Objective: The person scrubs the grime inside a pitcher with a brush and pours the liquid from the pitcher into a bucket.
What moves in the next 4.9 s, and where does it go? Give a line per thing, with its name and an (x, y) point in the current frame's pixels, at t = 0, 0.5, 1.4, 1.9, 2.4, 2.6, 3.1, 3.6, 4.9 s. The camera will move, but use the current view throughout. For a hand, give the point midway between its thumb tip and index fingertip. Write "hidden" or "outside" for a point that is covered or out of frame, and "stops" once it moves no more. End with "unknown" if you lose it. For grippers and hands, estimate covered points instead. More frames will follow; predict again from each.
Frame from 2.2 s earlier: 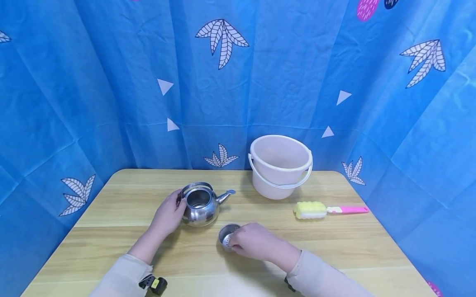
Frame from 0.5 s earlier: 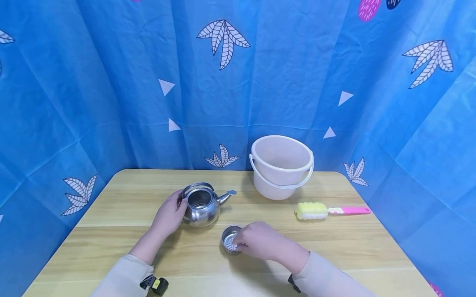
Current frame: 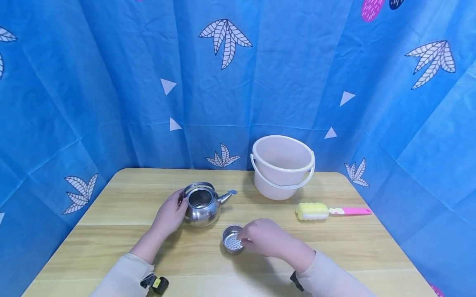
right hand: (242, 247) (243, 240) (267, 224) (285, 213) (299, 207) (304, 205) (320, 203) (331, 201) (337, 212)

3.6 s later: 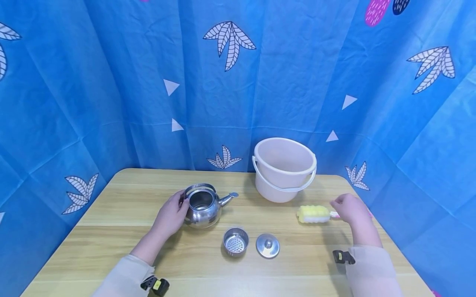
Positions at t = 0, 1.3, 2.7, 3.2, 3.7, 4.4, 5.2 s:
yellow sponge brush with pink handle: (332, 214) (333, 214) hidden hidden (333, 202) (337, 191) (329, 185)
right hand: (332, 204) (338, 215) unknown

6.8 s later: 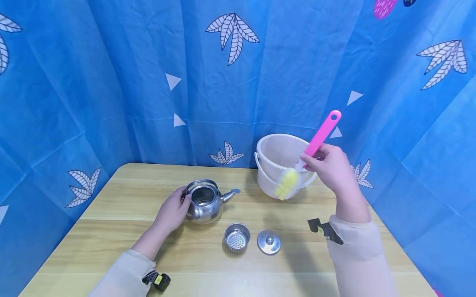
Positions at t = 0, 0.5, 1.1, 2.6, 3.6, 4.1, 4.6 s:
yellow sponge brush with pink handle: (306, 158) (288, 156) (266, 154) (235, 162) (224, 170) (219, 172) (217, 174)
right hand: (300, 156) (283, 153) (261, 150) (231, 160) (219, 170) (213, 173) (211, 175)

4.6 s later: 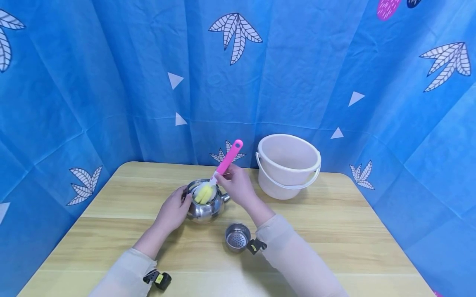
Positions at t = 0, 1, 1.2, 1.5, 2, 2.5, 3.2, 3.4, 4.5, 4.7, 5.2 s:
yellow sponge brush with pink handle: (218, 173) (215, 175) (213, 176) (212, 176) (211, 176) (211, 177) (208, 180) (208, 179) (201, 175) (200, 175) (196, 173)
right hand: (213, 175) (209, 176) (208, 177) (207, 178) (205, 179) (204, 180) (202, 181) (201, 182) (196, 178) (194, 178) (191, 178)

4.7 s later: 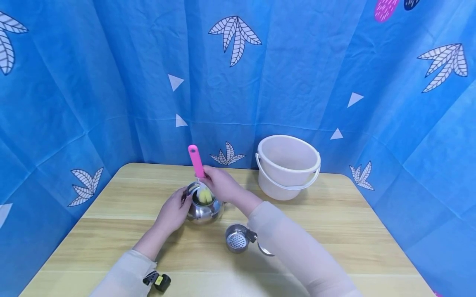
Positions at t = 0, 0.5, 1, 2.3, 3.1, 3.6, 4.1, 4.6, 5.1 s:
yellow sponge brush with pink handle: (200, 176) (196, 174) (194, 172) (199, 168) (205, 169) (208, 170) (211, 172) (212, 175) (210, 177)
right hand: (195, 179) (192, 179) (189, 178) (194, 170) (199, 171) (200, 171) (204, 173) stops

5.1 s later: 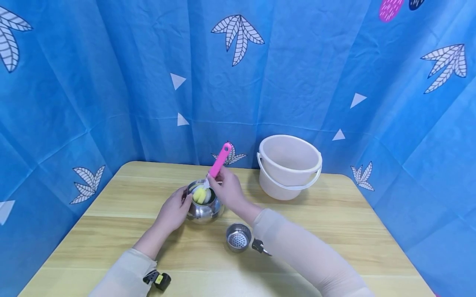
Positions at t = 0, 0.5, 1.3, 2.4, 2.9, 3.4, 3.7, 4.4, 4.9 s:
yellow sponge brush with pink handle: (212, 176) (210, 178) (206, 183) (195, 184) (192, 181) (190, 180) (190, 178) (195, 170) (199, 169)
right hand: (205, 175) (203, 178) (199, 186) (190, 188) (188, 186) (186, 186) (186, 184) (189, 175) (192, 173)

